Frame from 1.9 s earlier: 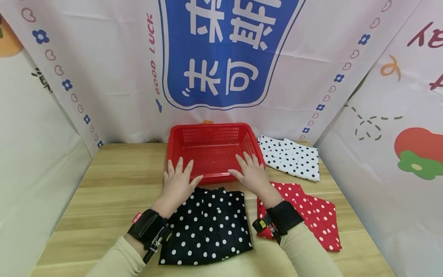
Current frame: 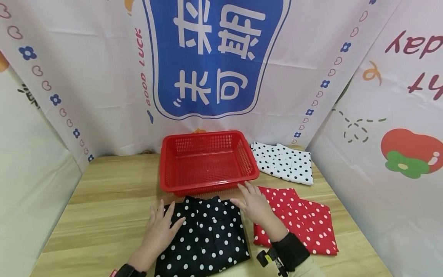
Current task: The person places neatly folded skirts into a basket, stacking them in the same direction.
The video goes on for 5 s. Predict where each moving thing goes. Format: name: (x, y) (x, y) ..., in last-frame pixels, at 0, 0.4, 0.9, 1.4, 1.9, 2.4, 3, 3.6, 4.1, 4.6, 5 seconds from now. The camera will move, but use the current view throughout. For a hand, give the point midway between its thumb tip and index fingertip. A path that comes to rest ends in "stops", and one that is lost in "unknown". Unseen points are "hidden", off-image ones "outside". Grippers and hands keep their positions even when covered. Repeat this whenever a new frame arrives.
black polka-dot skirt: (203, 235) (203, 235) (202, 234) (202, 234) (204, 232) (206, 232) (208, 224) (208, 207) (208, 191) (210, 178) (209, 169)
left hand: (173, 210) (167, 216) (164, 223) (167, 232) (167, 231) (168, 230) (168, 217) (168, 200) (168, 187) (171, 175) (169, 166)
right hand: (229, 192) (228, 202) (230, 209) (228, 216) (230, 213) (235, 211) (238, 200) (239, 183) (237, 171) (236, 159) (235, 154)

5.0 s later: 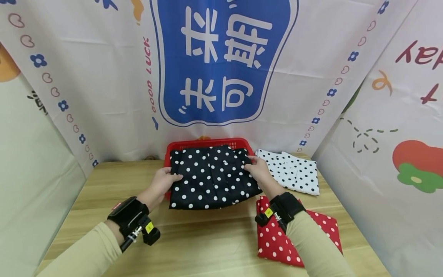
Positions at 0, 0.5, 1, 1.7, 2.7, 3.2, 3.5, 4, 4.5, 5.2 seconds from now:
black polka-dot skirt: (213, 177) (212, 170) (211, 164) (212, 167) (212, 171) stops
left hand: (173, 173) (171, 166) (173, 162) (179, 166) (179, 164) (186, 165) (187, 166) (187, 174) (184, 182) (182, 198)
right hand: (239, 161) (238, 155) (233, 155) (232, 159) (231, 160) (226, 160) (228, 162) (230, 170) (233, 175) (236, 188)

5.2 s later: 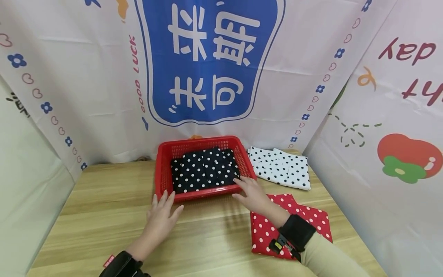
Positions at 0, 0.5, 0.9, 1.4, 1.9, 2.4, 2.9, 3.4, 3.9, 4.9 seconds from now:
red polka-dot skirt: (285, 226) (285, 226) (285, 226) (285, 226) (293, 226) (288, 225) (276, 229) (265, 231) (249, 234) (232, 235)
left hand: (174, 198) (173, 210) (172, 214) (175, 222) (169, 232) (164, 233) stops
right hand: (228, 187) (233, 198) (237, 205) (243, 215) (267, 226) (262, 229) (251, 233) (239, 235) (223, 238) (207, 240)

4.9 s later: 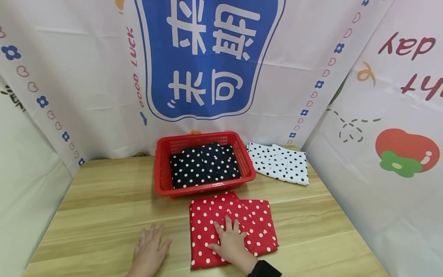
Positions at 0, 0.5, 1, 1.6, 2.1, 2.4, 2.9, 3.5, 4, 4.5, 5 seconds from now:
red polka-dot skirt: (232, 230) (218, 232) (214, 231) (214, 231) (215, 233) (215, 234) (217, 235) (218, 226) (217, 209) (212, 198) (209, 187)
left hand: (162, 230) (162, 230) (162, 232) (172, 236) (172, 238) (170, 242) (169, 241) (169, 231) (166, 213) (163, 204) (160, 191)
right hand: (206, 235) (193, 236) (199, 222) (246, 214) (245, 217) (247, 219) (252, 215) (255, 207) (254, 192) (249, 182) (243, 173)

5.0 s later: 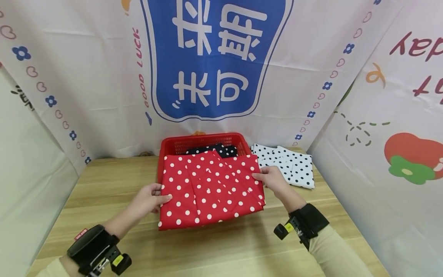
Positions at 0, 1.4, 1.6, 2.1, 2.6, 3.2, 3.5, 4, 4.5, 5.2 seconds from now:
red polka-dot skirt: (213, 189) (209, 171) (209, 168) (211, 163) (210, 156) (210, 160) (211, 162) (209, 167) stops
left hand: (163, 192) (165, 175) (166, 172) (169, 167) (170, 161) (172, 164) stops
right hand: (247, 175) (241, 158) (240, 156) (240, 150) (239, 147) (237, 152) (238, 153) (239, 154) (238, 154) (236, 157)

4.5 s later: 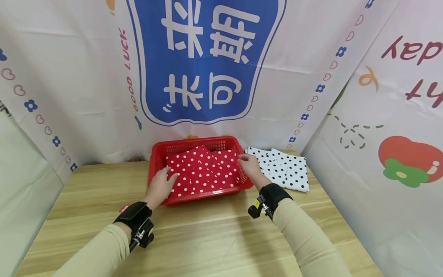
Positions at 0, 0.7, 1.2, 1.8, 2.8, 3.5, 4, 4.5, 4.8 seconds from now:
left hand: (167, 172) (165, 172) (166, 177) (167, 181) (165, 188) (166, 196) (169, 203) (172, 216) (174, 224)
right hand: (232, 158) (230, 161) (231, 167) (233, 168) (238, 178) (239, 185) (238, 191) (239, 200) (239, 207)

